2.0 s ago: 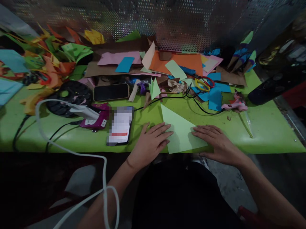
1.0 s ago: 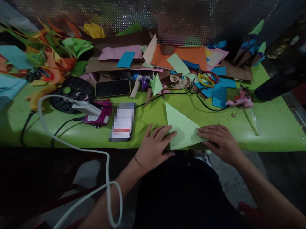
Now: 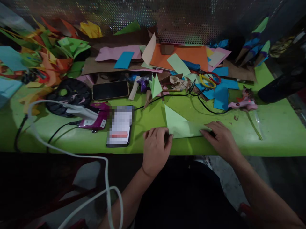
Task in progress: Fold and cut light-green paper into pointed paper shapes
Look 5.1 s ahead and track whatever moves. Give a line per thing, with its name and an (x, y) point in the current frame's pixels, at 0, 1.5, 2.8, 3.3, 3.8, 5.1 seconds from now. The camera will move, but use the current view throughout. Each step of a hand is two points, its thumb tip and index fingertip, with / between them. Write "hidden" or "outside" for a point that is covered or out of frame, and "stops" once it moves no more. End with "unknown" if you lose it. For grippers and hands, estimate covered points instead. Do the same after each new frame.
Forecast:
blue utility knife: (191, 66) (191, 66) (191, 66) (189, 59) (227, 92) (221, 138)
left hand: (171, 135)/(169, 133) (191, 153)/(194, 137) (178, 134)/(185, 120) (179, 135)/(187, 119) (184, 135)/(189, 122) (174, 138)/(181, 135)
right hand: (201, 130)/(202, 132) (205, 148)/(198, 136) (196, 71)/(192, 62) (197, 63)/(193, 56) (231, 101)/(229, 86) (231, 142)/(221, 133)

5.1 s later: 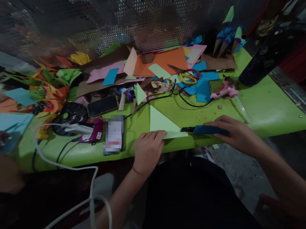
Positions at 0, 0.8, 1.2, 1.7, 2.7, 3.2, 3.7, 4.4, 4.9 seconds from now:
light-green paper sheet: (164, 125) (162, 123) (160, 122) (160, 122) (159, 124) (159, 123) (157, 120) (160, 118) (160, 118)
blue utility knife: (207, 130) (207, 132) (207, 133) (206, 136) (203, 141) (207, 141) (215, 136) (210, 136) (207, 131)
left hand: (161, 138)/(167, 134) (166, 133)/(176, 128) (178, 142)/(183, 127) (180, 144)/(183, 127) (182, 143)/(183, 126) (180, 141)/(180, 123) (174, 134)/(178, 122) (186, 121)/(183, 122) (181, 118)/(182, 120)
right hand: (215, 132)/(205, 124) (216, 135)/(204, 126) (218, 136)/(206, 128) (216, 140)/(205, 131) (213, 147)/(203, 135) (215, 147)/(207, 135) (224, 144)/(216, 133) (221, 139)/(213, 134) (216, 137)/(209, 130)

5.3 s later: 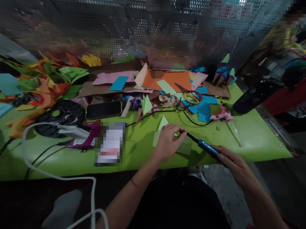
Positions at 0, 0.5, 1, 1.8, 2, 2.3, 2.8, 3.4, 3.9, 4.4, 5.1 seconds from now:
blue utility knife: (208, 148) (208, 148) (207, 146) (207, 145) (207, 144) (206, 143) (205, 141) (203, 141) (205, 139) (206, 139) (206, 142)
left hand: (186, 133)/(186, 134) (186, 132)/(186, 135) (183, 130)/(185, 132) (184, 132)/(183, 134) (184, 132)/(183, 134) (182, 132)/(182, 134) (180, 131)/(181, 133) (178, 131)/(179, 132) (175, 127)/(176, 130) (170, 122)/(171, 127) (147, 178)/(157, 162)
right hand: (217, 155)/(209, 147) (216, 154)/(208, 146) (216, 155)/(210, 144) (216, 154)/(211, 142) (217, 153)/(212, 142) (216, 151)/(211, 140) (214, 148)/(208, 139) (210, 147)/(206, 138) (212, 147)/(211, 136) (211, 146)/(211, 136) (211, 148)/(208, 138)

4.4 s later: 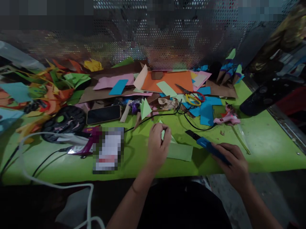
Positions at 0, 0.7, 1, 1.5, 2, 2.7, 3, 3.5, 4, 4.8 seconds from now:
light-green paper sheet: (172, 146) (172, 146) (166, 145) (165, 145) (165, 143) stops
blue utility knife: (208, 146) (209, 150) (212, 159) (213, 167) (212, 168) (208, 167) (205, 166) (206, 167) (202, 165) (203, 167)
left hand: (168, 128)/(169, 134) (143, 190)/(153, 174) (173, 169)/(181, 153) (176, 168)/(180, 151) (179, 165)/(181, 148) (180, 165)/(182, 147) (180, 166)/(181, 148) (172, 156)/(183, 149) (179, 163)/(185, 146) (181, 164)/(185, 145)
right hand: (215, 154)/(214, 144) (215, 156)/(211, 146) (219, 165)/(214, 154) (221, 174)/(214, 163) (220, 175)/(213, 164) (214, 175)/(207, 163) (213, 175)/(206, 163) (212, 173)/(205, 162) (212, 174)/(204, 162) (210, 174)/(203, 162)

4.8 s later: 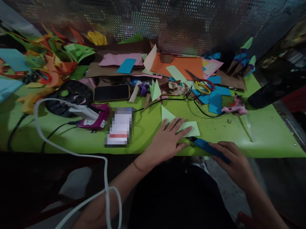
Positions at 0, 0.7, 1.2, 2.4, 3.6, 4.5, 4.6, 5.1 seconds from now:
light-green paper sheet: (175, 123) (174, 124) (174, 124) (174, 127) (172, 128) (174, 122) (174, 120) (168, 110)
blue utility knife: (208, 148) (201, 147) (197, 147) (191, 149) (197, 138) (185, 73) stops
light-green paper strip: hidden hidden hidden hidden hidden hidden (185, 107) (209, 61)
left hand: (187, 144)/(192, 128) (180, 140)/(187, 129) (179, 137)/(187, 126) (170, 132)/(179, 123) (168, 133)/(176, 123) (167, 120)/(167, 119) (167, 118)/(165, 119) (162, 107)/(165, 108)
right hand: (214, 154)/(209, 143) (210, 154)/(204, 143) (205, 154)/(199, 143) (198, 156)/(192, 144) (204, 144)/(198, 133) (185, 87)/(181, 86) (184, 103)/(180, 101) (212, 64)/(212, 66)

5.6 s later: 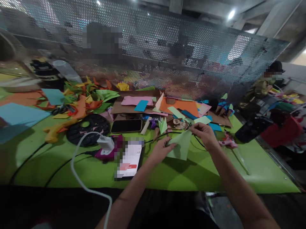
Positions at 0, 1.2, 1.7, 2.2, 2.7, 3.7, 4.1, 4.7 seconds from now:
light-green paper sheet: (180, 145) (181, 146) (176, 144) (177, 142) (179, 138) (182, 150) (183, 158) (183, 164)
left hand: (177, 143)/(176, 143) (179, 140)/(178, 135) (175, 136)/(173, 131) (171, 133)/(174, 133) (171, 133)/(177, 131) (168, 159)/(164, 140) (183, 190)/(184, 161) (177, 197)/(182, 169)
right hand: (190, 129)/(191, 129) (192, 143)/(188, 137) (182, 157)/(177, 140) (183, 153)/(179, 137) (183, 150)/(183, 134) (190, 148)/(197, 130) (190, 156)/(189, 138) (202, 199)/(188, 165)

